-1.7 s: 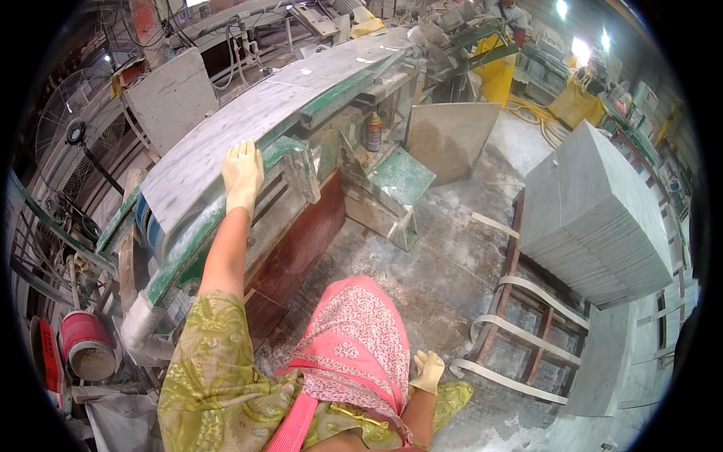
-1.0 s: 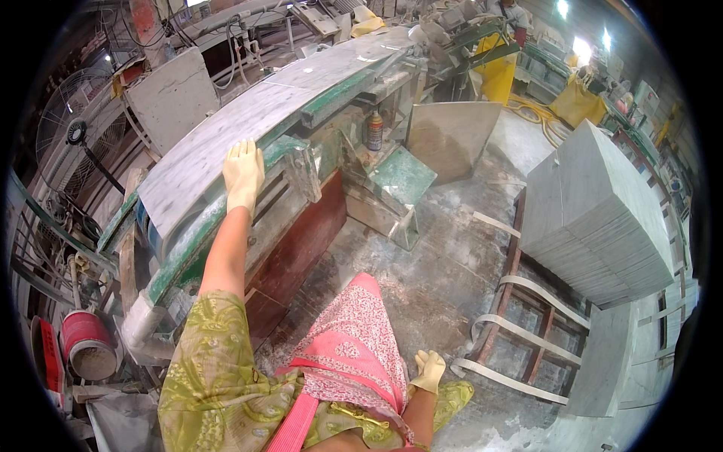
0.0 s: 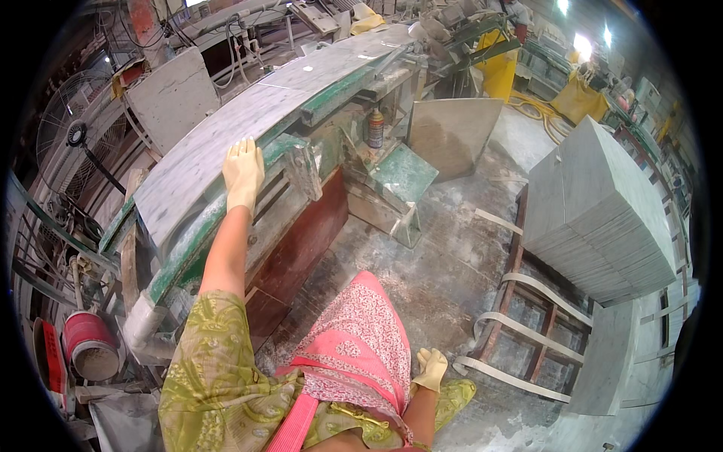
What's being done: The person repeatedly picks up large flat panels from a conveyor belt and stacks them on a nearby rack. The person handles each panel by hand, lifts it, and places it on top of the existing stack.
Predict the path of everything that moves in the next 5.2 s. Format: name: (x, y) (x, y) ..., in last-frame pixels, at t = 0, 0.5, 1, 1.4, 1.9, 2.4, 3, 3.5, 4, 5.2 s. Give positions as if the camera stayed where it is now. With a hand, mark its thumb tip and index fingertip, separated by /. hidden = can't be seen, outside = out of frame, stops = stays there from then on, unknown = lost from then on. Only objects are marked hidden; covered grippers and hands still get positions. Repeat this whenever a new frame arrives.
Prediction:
white polished marble panel: (204, 149) (204, 149) (204, 149) (204, 149) (204, 149) (204, 149) (204, 149) (192, 167) stops
left hand: (257, 149)/(251, 140) (258, 150)/(250, 140) (258, 150)/(251, 140) (259, 149)/(251, 140) (258, 149)/(251, 140) (258, 149)/(251, 140) (257, 150)/(250, 141) (142, 228)/(137, 225) (139, 238)/(141, 246) (136, 244)/(133, 238)

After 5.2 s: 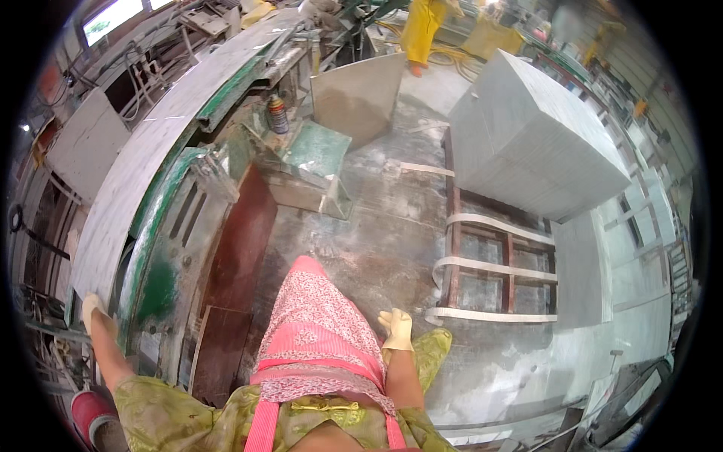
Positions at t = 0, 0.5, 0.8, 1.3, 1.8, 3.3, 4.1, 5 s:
white polished marble panel: (116, 203) (123, 190) (122, 191) (127, 191) (125, 195) (111, 223) (135, 198) (160, 213)
left hand: (97, 297)/(93, 292) (88, 281)/(90, 285) (86, 281)/(91, 287) (87, 279)/(93, 287) (90, 278)/(92, 285) (103, 270)/(102, 280) (108, 296)/(100, 287) (99, 302)/(115, 310)
right hand: (395, 309)/(393, 309) (397, 312)/(394, 311) (398, 313)/(394, 311) (396, 310)/(393, 310) (399, 311)/(397, 310) (423, 262)/(415, 251) (355, 229)/(351, 229) (256, 113)/(260, 124)

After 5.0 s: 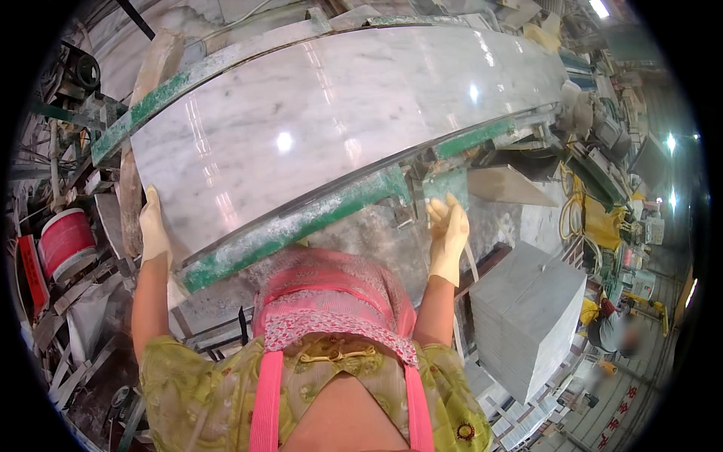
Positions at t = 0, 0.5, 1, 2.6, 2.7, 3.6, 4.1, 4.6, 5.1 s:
white polished marble panel: (288, 133) (272, 137) (269, 135) (284, 157) (285, 153) (371, 173) (435, 315) (439, 349) (438, 366)
left hand: (150, 187)/(163, 191) (136, 187)/(144, 188) (154, 178)/(135, 183) (147, 192)/(151, 184) (147, 191)/(150, 181) (196, 67)/(209, 59) (539, 190)/(533, 198) (520, 305)/(519, 298) (506, 322)/(501, 318)
right hand: (459, 206)/(448, 197) (450, 157)/(441, 148) (416, 121)/(423, 108) (449, 144)/(441, 153) (445, 148)/(439, 156) (473, 254)/(453, 246) (436, 388)/(436, 373) (408, 409)/(394, 402) (420, 409)/(411, 406)

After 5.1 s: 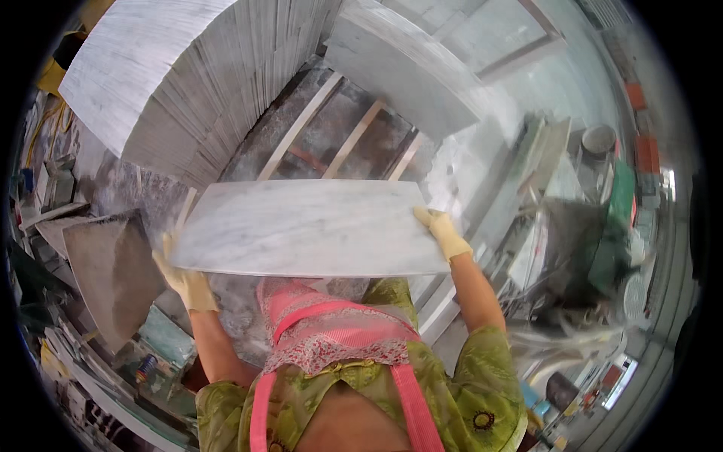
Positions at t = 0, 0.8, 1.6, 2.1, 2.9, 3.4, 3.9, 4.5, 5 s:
white polished marble panel: (314, 227) (367, 130) (380, 92) (400, 85) stops
left hand: (161, 249)/(169, 231) (292, 71)/(290, 73) (336, 19)/(347, 26) (297, 230)/(295, 214) (324, 24)/(304, 26) (309, 26)/(311, 12) (333, 51)/(310, 46) (214, 292)/(219, 299) (206, 288)/(212, 295)
right hand: (415, 210)/(415, 218) (441, 173)/(437, 181) (458, 151)/(440, 153) (409, 173)/(399, 181) (447, 152)/(437, 154) (423, 149)/(426, 151) (432, 170)/(426, 171) (342, 199)/(333, 199) (357, 211)/(353, 202)

